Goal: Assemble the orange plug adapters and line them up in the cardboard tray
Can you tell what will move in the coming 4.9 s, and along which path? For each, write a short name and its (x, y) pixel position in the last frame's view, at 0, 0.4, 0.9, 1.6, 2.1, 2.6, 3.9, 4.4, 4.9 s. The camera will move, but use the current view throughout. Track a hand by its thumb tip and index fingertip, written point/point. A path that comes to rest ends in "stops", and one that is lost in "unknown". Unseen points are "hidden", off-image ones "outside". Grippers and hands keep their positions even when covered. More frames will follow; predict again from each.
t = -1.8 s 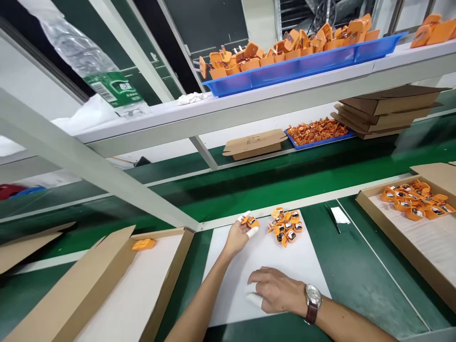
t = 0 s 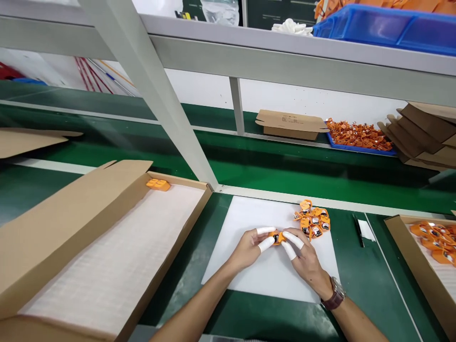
orange plug adapter: (277, 237) (278, 240) (279, 243) (278, 241) (278, 239) (273, 236) (185, 174) (167, 185) (172, 186)
left hand: (277, 240)/(278, 231) (279, 244)/(281, 232) (277, 249)/(280, 239) (279, 248)/(282, 241) (276, 246)/(279, 232) (271, 237)/(269, 222) (191, 181)/(183, 167) (175, 186)/(168, 182) (178, 191)/(172, 188)
right hand: (287, 244)/(283, 232) (282, 249)/(279, 232) (279, 249)/(275, 235) (279, 245)/(276, 235) (282, 244)/(277, 232) (286, 241)/(280, 233) (283, 262)/(270, 263) (290, 267)/(269, 256) (292, 268)/(271, 259)

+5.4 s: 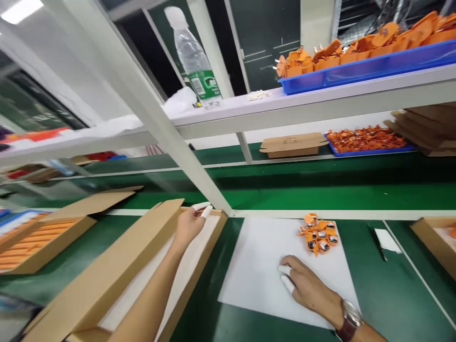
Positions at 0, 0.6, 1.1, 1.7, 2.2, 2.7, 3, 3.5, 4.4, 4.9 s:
orange plug adapter: (311, 219) (309, 218) (309, 220) (304, 216) (277, 243) (282, 252) (282, 253) (283, 253) (281, 255) (282, 258)
left hand: (211, 208)/(211, 205) (302, 226)/(313, 212) (305, 225)/(317, 215) (307, 224)/(309, 210) (281, 249)/(283, 238) (285, 259)/(281, 252) (285, 259)/(287, 251) (285, 256)/(285, 249) (283, 261)/(287, 249) (282, 265)/(288, 253)
right hand: (289, 277)/(279, 276) (290, 279)/(283, 278) (290, 280)/(282, 276) (289, 279)/(282, 277) (289, 262)/(289, 241) (290, 254)/(285, 248) (291, 258)/(285, 249) (291, 261)/(284, 252) (287, 263)/(280, 251) (283, 264)/(281, 253)

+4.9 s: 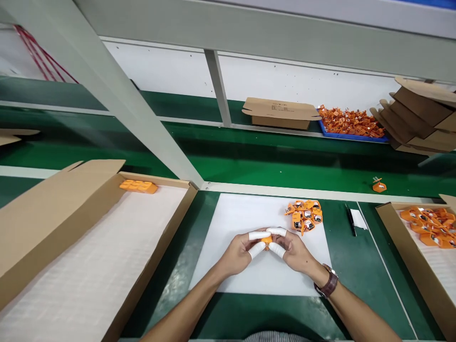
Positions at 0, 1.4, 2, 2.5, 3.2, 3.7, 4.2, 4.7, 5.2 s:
orange plug adapter: (267, 239) (259, 229) (258, 228) (198, 190) (152, 187) (234, 224) (269, 238) stops
left hand: (268, 248)/(273, 234) (257, 230)/(260, 222) (262, 236)/(258, 223) (200, 200)/(194, 181) (161, 188)/(151, 183) (231, 233)/(229, 215) (267, 247)/(270, 230) (269, 245)/(270, 235) (270, 243)/(268, 233)

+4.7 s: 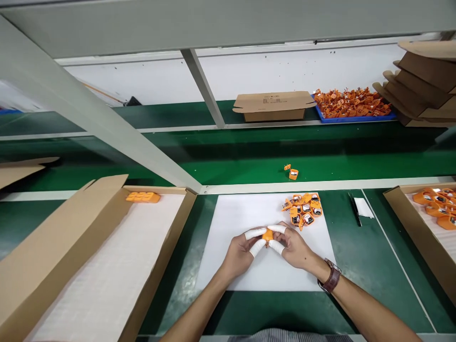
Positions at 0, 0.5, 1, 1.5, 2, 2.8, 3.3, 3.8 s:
orange plug adapter: (268, 235) (266, 234) (155, 201) (160, 203) (160, 201) (137, 201) (184, 252) (249, 245)
open orange plug adapter with wires: (294, 174) (294, 174) (294, 174) (294, 174) (294, 174) (235, 176) (248, 198) (263, 209)
left hand: (266, 243)/(267, 232) (267, 241)/(266, 230) (162, 196)/(155, 188) (155, 197)/(152, 195) (161, 203)/(159, 202) (153, 203)/(148, 202) (188, 264)/(193, 236) (251, 251)/(250, 236)
right hand: (268, 243)/(265, 230) (269, 240)/(266, 228) (269, 243)/(264, 230) (269, 242)/(263, 232) (268, 243)/(262, 232) (233, 184)/(233, 179) (257, 203)/(252, 202) (256, 256)/(255, 233)

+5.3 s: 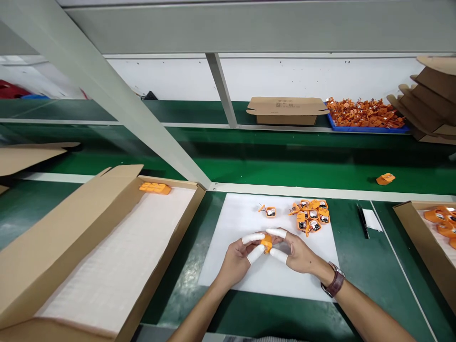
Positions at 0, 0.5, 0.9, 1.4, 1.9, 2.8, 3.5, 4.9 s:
orange plug adapter: (267, 243) (267, 243) (268, 240) (270, 241) (175, 194) hidden hidden (171, 190)
orange plug adapter: (385, 179) (385, 179) (385, 179) (385, 179) (385, 179) (385, 179) (385, 179) (276, 204)
left hand: (264, 248)/(264, 238) (265, 250)/(266, 239) (266, 247)/(266, 236) (267, 249)/(267, 241) (183, 205)/(173, 198) unknown
right hand: (270, 253)/(265, 231) (270, 252)/(265, 232) (269, 247)/(266, 228) (272, 247)/(269, 227) (275, 241)/(271, 230) (273, 244)/(269, 236) (269, 250)/(264, 237) (290, 203)/(278, 184)

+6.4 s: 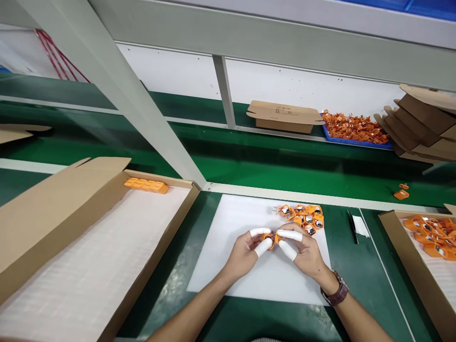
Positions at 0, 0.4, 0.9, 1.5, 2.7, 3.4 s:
orange plug adapter: (271, 238) (266, 243) (267, 242) (276, 235) (276, 231) (279, 232)
left hand: (272, 241)/(272, 234) (268, 239)/(269, 231) (271, 243)/(271, 230) (269, 251)/(272, 237) (270, 244)/(271, 236) (271, 252)/(272, 240)
right hand: (282, 243)/(277, 235) (277, 248)/(271, 239) (276, 245)/(274, 227) (273, 249)/(270, 233) stops

